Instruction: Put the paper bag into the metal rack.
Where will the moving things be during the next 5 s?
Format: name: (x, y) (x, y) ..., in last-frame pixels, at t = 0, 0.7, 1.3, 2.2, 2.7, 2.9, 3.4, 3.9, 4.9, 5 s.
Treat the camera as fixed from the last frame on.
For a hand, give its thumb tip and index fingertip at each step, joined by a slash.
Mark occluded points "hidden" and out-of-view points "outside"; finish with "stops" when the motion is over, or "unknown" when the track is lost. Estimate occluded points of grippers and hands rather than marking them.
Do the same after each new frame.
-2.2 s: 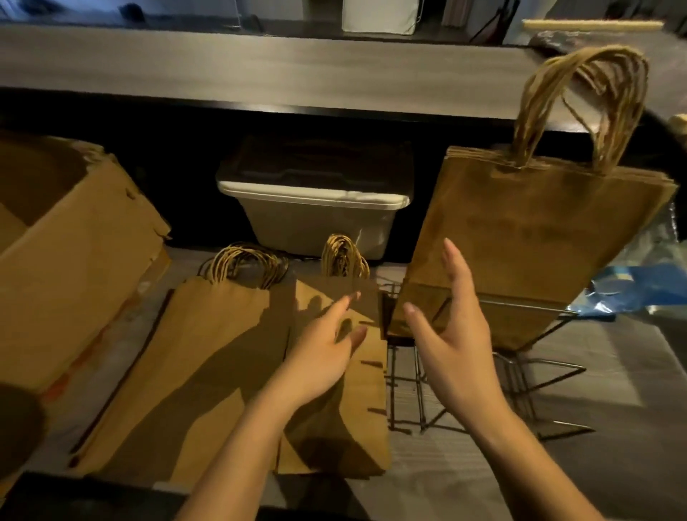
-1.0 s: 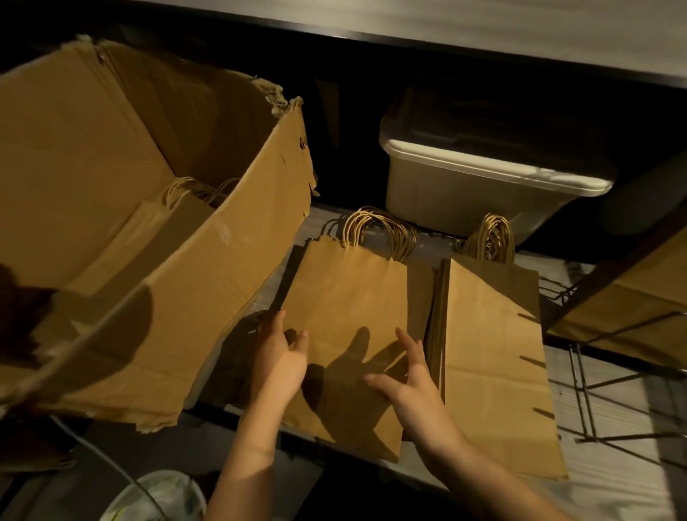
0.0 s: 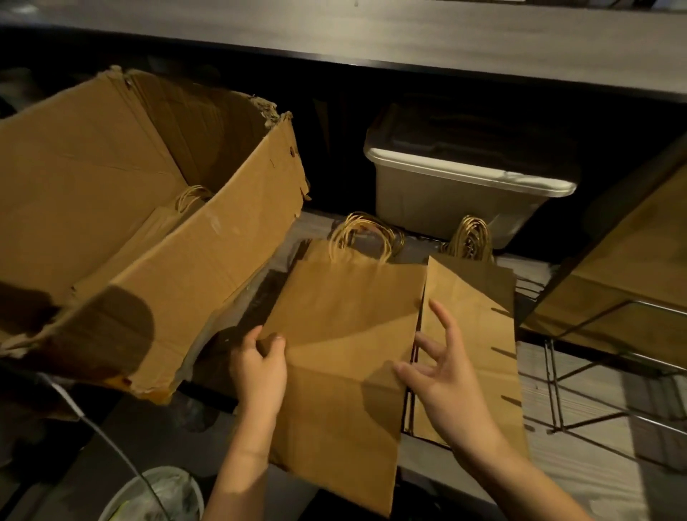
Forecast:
brown paper bag with handles: (346, 365) (645, 225) outside (599, 299) stops
brown paper bag with handles: hidden (331, 329) (331, 329) (331, 329) (331, 329) (331, 329) (331, 329) (333, 318) (333, 310) (355, 293)
left hand: (278, 331)/(261, 322) (503, 239)/(510, 203) (652, 198)/(650, 144) (596, 294)/(557, 249) (405, 314)/(401, 283) (336, 318)/(324, 296) (293, 336)/(274, 310) (297, 324)/(280, 288) (243, 319)/(261, 313) (273, 336)/(261, 307)
right hand: (390, 357)/(422, 292) outside outside (649, 327)/outside (411, 334)/(432, 275) (357, 350)/(372, 294) (335, 399)/(344, 342) (335, 402)/(344, 348) (405, 341)/(404, 301) (432, 335)/(423, 293)

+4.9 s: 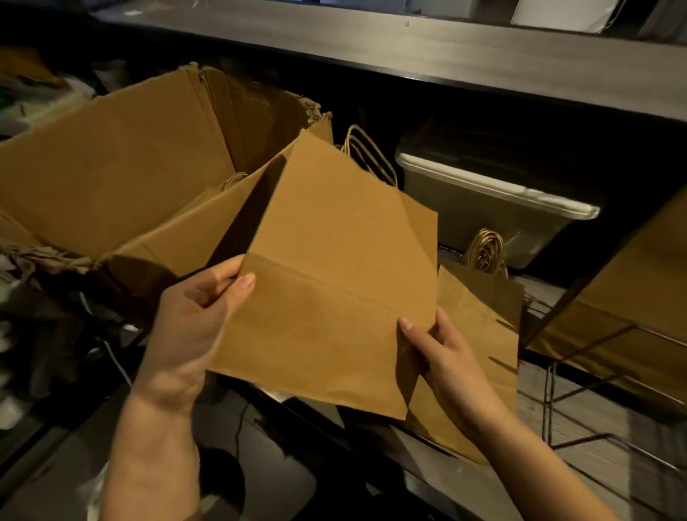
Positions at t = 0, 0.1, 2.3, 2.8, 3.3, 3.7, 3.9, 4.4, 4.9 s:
brown paper bag with handles: (335, 281) (353, 266) (534, 193) (609, 177) outside outside outside (620, 347) (620, 347)
left hand: (256, 272)/(270, 263) (274, 275)/(270, 256) (475, 178)/(498, 173) (553, 172)/(564, 148) outside outside outside (604, 281)/(595, 264) (449, 309)/(465, 309)
right hand: (396, 322)/(404, 290) (419, 317)/(421, 283) outside outside outside outside outside outside (498, 332)/(497, 305)

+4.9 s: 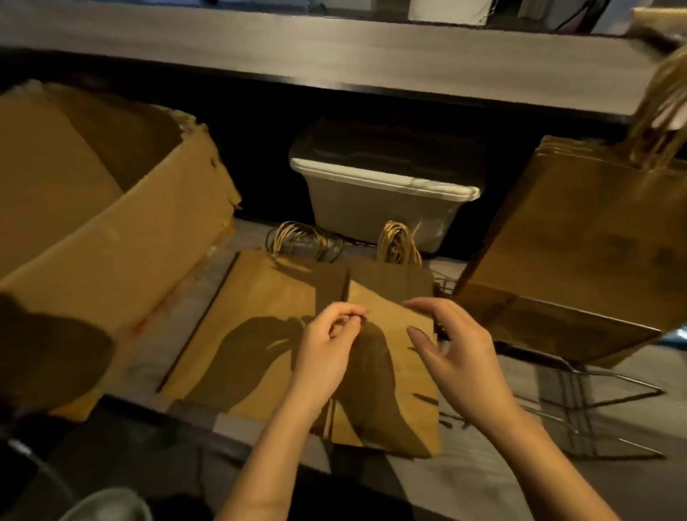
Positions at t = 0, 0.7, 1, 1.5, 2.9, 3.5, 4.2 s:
brown paper bag with handles: (258, 338) (258, 338) (258, 338) (249, 338) (596, 96) (599, 249) (583, 267)
left hand: (355, 313)/(370, 310) (199, 345)/(196, 327) (203, 338)/(204, 324) (186, 329)/(174, 321) (433, 151)/(444, 143) (521, 242)/(493, 218) (513, 209)/(517, 167)
right hand: (400, 328)/(394, 302) (256, 371)/(285, 328) (253, 362)/(300, 328) (283, 340)/(316, 314) (660, 228)/outside (669, 310)/outside (649, 262)/outside

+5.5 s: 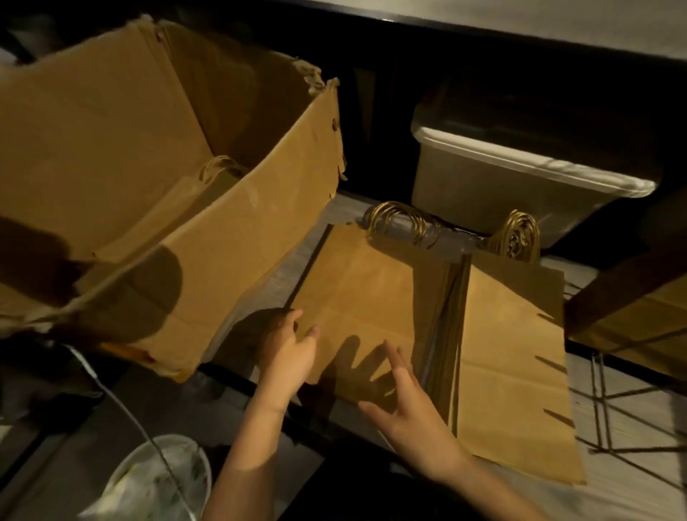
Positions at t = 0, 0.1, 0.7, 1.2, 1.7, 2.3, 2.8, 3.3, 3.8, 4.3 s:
brown paper bag with handles: (365, 312) (365, 312) (385, 300) (430, 289) (680, 210) outside outside (681, 314) stops
left hand: (315, 321)/(303, 307) (315, 320)/(303, 306) (341, 311)/(363, 266) (392, 365)/(414, 300) (537, 317)/(546, 254) outside outside/(659, 249) (546, 313)/(535, 275) (343, 314)/(332, 296) (325, 302)/(306, 282)
right hand: (352, 393)/(384, 331) (350, 390)/(381, 330) (379, 370)/(396, 331) (480, 345)/(479, 307) outside outside outside (609, 332)/outside (385, 366)/(403, 307) (375, 357)/(396, 322)

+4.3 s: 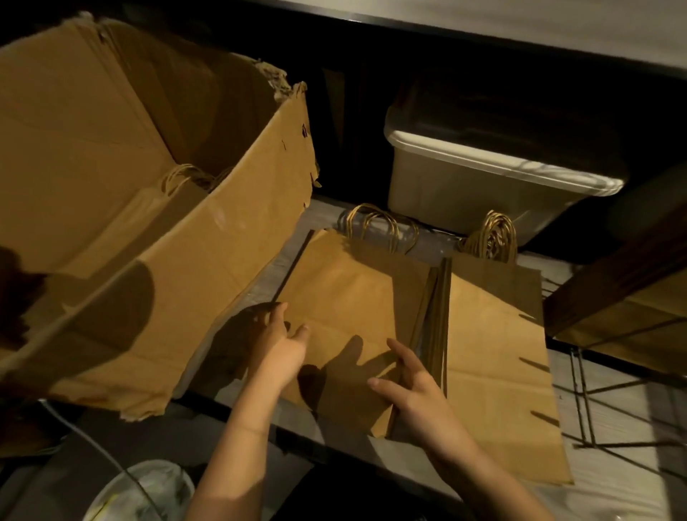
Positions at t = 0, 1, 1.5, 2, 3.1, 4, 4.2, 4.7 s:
brown paper bag with handles: (349, 322) (497, 277) outside outside outside stops
brown paper bag with handles: hidden hidden (366, 332) (366, 332) (366, 332) (366, 332) (360, 328) (408, 313)
left hand: (305, 317)/(284, 296) (382, 305)/(359, 286) (629, 257)/(632, 201) outside (436, 305)/(417, 270) (297, 328)/(265, 312) (291, 328)/(268, 324) (324, 328)/(335, 321)
right hand: (360, 374)/(379, 333) (658, 352)/outside outside outside (557, 357)/(640, 300) (369, 379)/(410, 327) (409, 363)/(451, 304) (508, 385)/(511, 340)

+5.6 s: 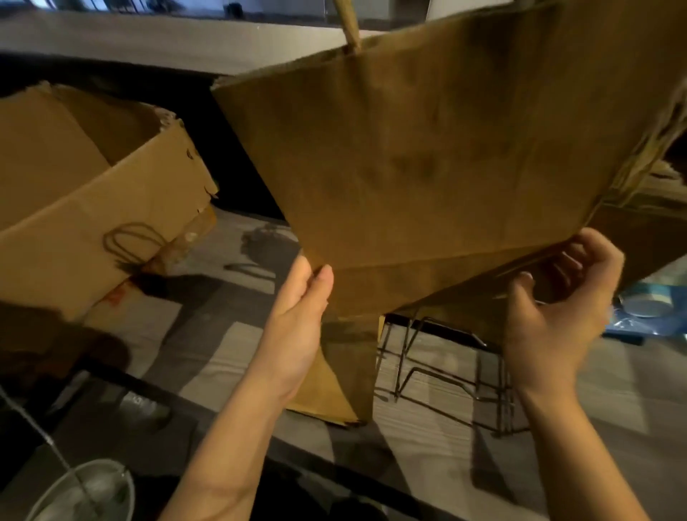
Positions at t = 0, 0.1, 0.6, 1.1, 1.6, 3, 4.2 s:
brown paper bag with handles: (440, 172) (465, 179) (534, 202) (524, 245) (522, 254) stops
small narrow brown paper bag: (338, 371) (338, 371) (338, 371) (338, 371) (338, 371) (338, 371) (328, 294)
left hand: (331, 264)/(341, 233) (354, 257)/(354, 220) (426, 187)/(423, 156) (437, 208)/(420, 168) (437, 220)/(422, 180) (309, 320)/(291, 298) (288, 279)/(273, 263)
right hand: (515, 269)/(569, 226) (539, 271)/(604, 230) (604, 247)/outside (546, 274)/(651, 243) (533, 283)/(648, 254) (330, 356)/(363, 315) (364, 341)/(374, 291)

